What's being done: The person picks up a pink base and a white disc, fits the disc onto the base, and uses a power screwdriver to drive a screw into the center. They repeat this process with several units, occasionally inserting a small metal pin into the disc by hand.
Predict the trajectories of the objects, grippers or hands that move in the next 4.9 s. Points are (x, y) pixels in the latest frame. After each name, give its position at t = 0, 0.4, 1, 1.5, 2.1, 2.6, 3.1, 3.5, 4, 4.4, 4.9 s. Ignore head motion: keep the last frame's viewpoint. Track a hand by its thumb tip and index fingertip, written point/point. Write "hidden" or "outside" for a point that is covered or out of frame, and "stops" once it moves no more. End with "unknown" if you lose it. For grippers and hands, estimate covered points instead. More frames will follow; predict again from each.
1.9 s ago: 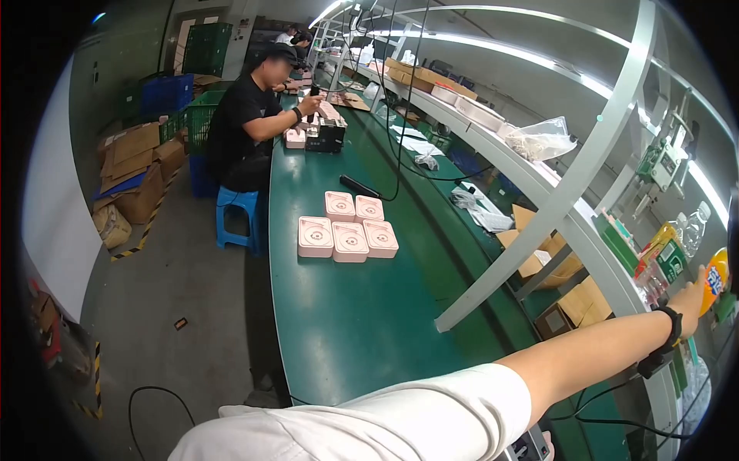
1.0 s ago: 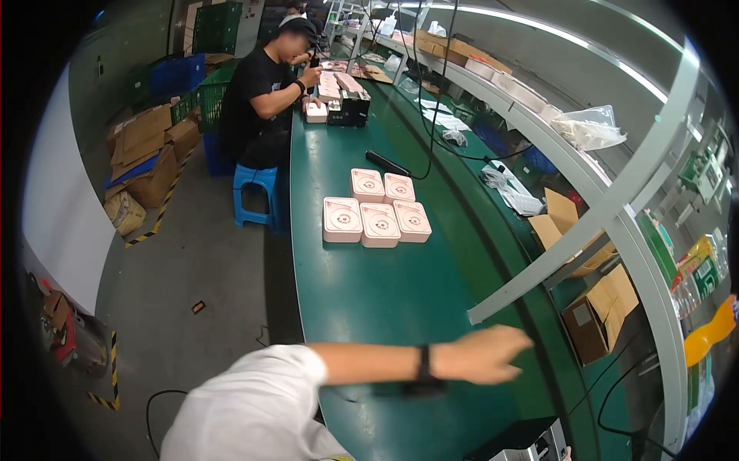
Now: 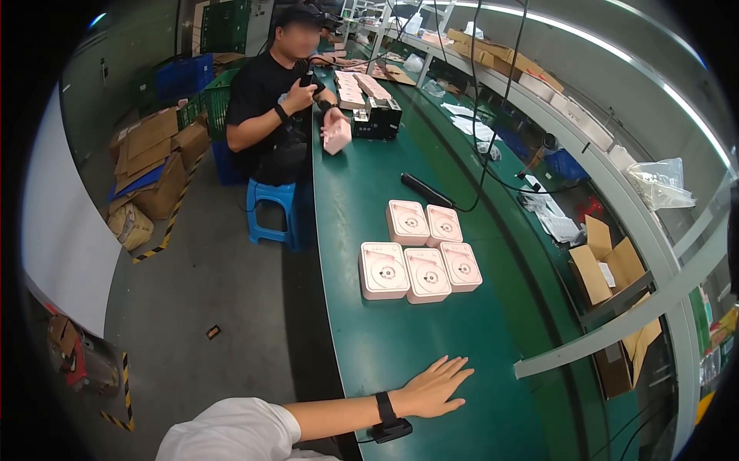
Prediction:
pink base with disc fitted: hidden hidden hidden outside outside outside outside outside outside (539, 439) (581, 400)
left hand: (461, 401)/(468, 370) outside outside outside outside outside outside outside outside/(497, 458) (514, 451)/(534, 431) (424, 278)/(427, 244)

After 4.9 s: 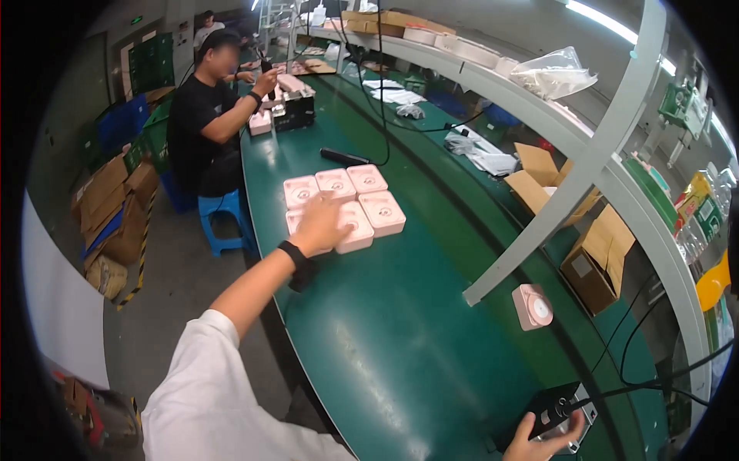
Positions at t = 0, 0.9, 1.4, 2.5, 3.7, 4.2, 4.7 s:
pink square base: (303, 227) (317, 241) (326, 264) (350, 344) (350, 344) (350, 344) (345, 336)
pink square base: (353, 227) (350, 234) (362, 253) (401, 335) stops
pink square base: (382, 213) (393, 222) (403, 234) (438, 317) (441, 311) stops
pink square base: (301, 191) (302, 189) (303, 210) (335, 278) stops
pink square base: (335, 184) (337, 185) (341, 204) (381, 271) stops
pink square base: (367, 179) (369, 178) (372, 194) (418, 256) stops
left hand: (351, 228)/(348, 197) (339, 218)/(331, 196) (344, 237)/(335, 220) (322, 167)/(321, 146) unknown
right hand: (546, 408)/(579, 409) (352, 204)/(367, 187) (361, 225)/(370, 207) (473, 346)/(473, 343) (538, 444)/(542, 437) outside outside

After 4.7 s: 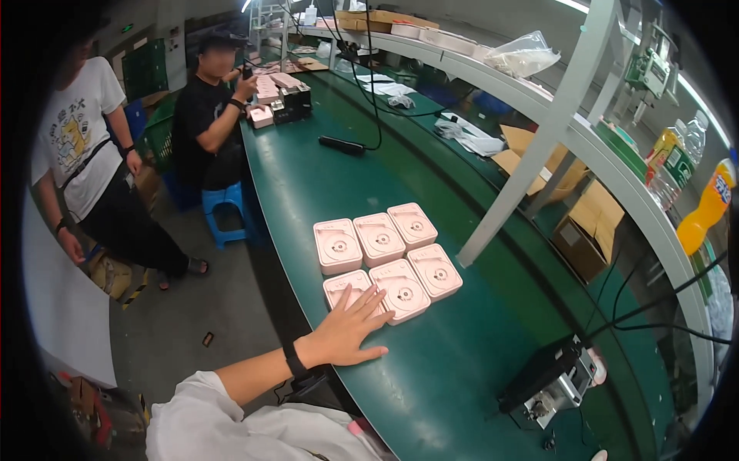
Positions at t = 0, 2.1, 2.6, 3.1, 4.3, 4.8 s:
pink square base: (351, 296) (437, 397) (459, 406) (486, 405) hidden (474, 403)
pink square base: (400, 290) (400, 290) (400, 290) (400, 290) (417, 358) (392, 344)
pink disc with white center: hidden (449, 393) (472, 405) (492, 405) hidden (479, 402)
pink disc with white center: hidden hidden hidden hidden (452, 374) (405, 347)
left hand: (380, 342)/(388, 306) (426, 429)/(458, 390) (446, 434)/(477, 402) (459, 435)/(486, 404) (415, 360)/(415, 337) (394, 352)/(397, 322)

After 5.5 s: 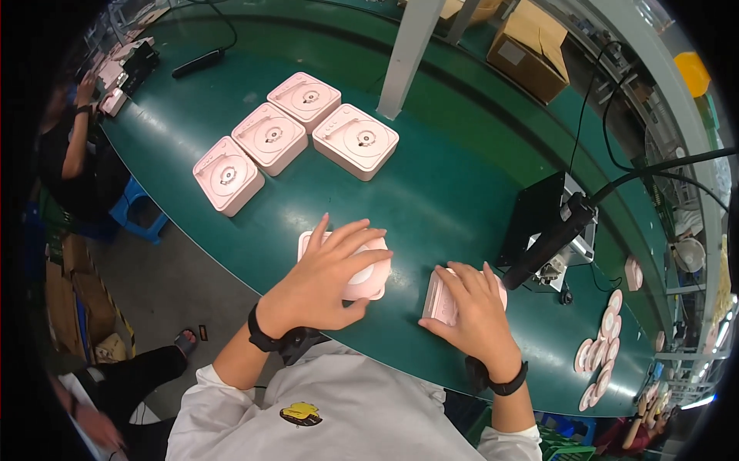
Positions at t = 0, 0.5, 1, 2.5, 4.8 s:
pink square base: (460, 298) (486, 336) (524, 348) stops
pink square base: (343, 265) (343, 264) (409, 282) (437, 286) (437, 286)
pink square base: (356, 141) (356, 141) (356, 141) (392, 201) (384, 134)
pink disc with white center: (485, 295) (505, 334) (539, 354) stops
pink disc with white center: (359, 265) (351, 260) (436, 283) hidden (458, 289)
pink disc with white center: hidden hidden hidden (405, 199) (399, 127)
left hand: (365, 302)/(384, 249) (339, 297)/(359, 230) (401, 314)/(413, 244) (383, 238)/(385, 160) (314, 176)/(308, 145)
right hand: (427, 321)/(441, 273) (458, 354)/(480, 314) (589, 359)/(608, 360) (401, 231)/(433, 180) (596, 345)/(616, 328)

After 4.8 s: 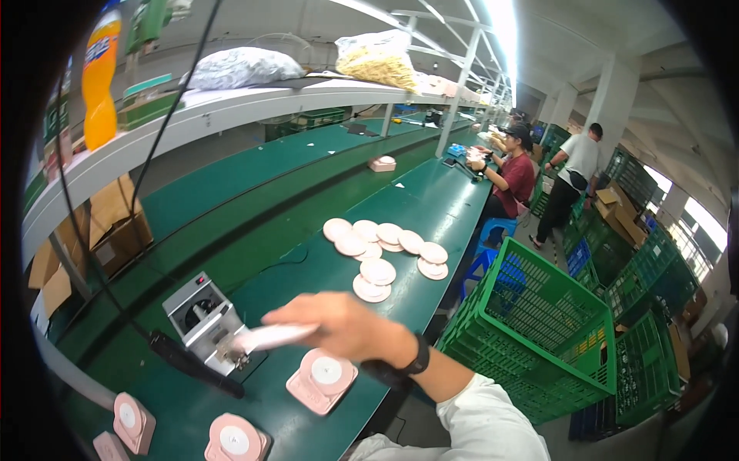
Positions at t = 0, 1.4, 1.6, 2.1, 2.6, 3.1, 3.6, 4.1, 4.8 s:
pink disc with white center: (275, 337) outside outside outside outside stops
right hand: (297, 337)/(274, 320) (229, 442)/(206, 429) (333, 268)/(335, 251) (411, 269)/(423, 251) (384, 280)/(390, 273) (298, 325)/(305, 317) outside outside (419, 278)/(430, 266)

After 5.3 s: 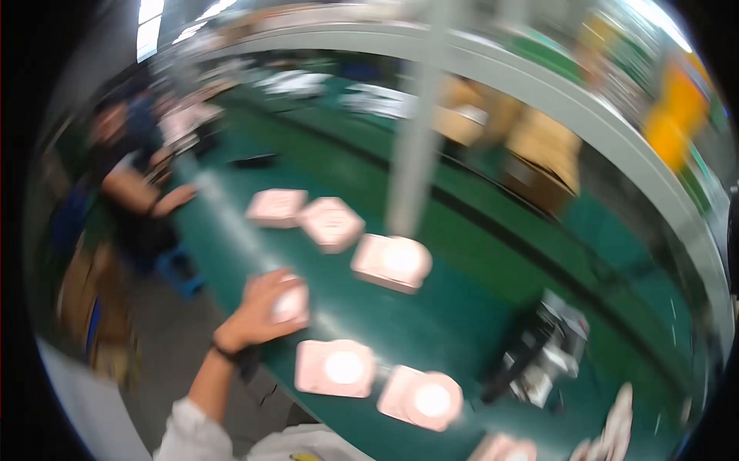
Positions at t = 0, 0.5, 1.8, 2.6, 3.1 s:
pink square base: (281, 302) (278, 311) (275, 322) stops
pink square base: (331, 224) (331, 224) (318, 252) (310, 253) (322, 252)
left hand: (296, 328)/(297, 284) (284, 329)/(288, 276) (244, 173)/(237, 153) (249, 176)/(238, 159) (303, 202)/(303, 195)
right hand: (589, 449)/(600, 444) (623, 441)/(632, 437) (328, 270)/(347, 226) (322, 268)/(328, 232) (326, 267)/(337, 231)

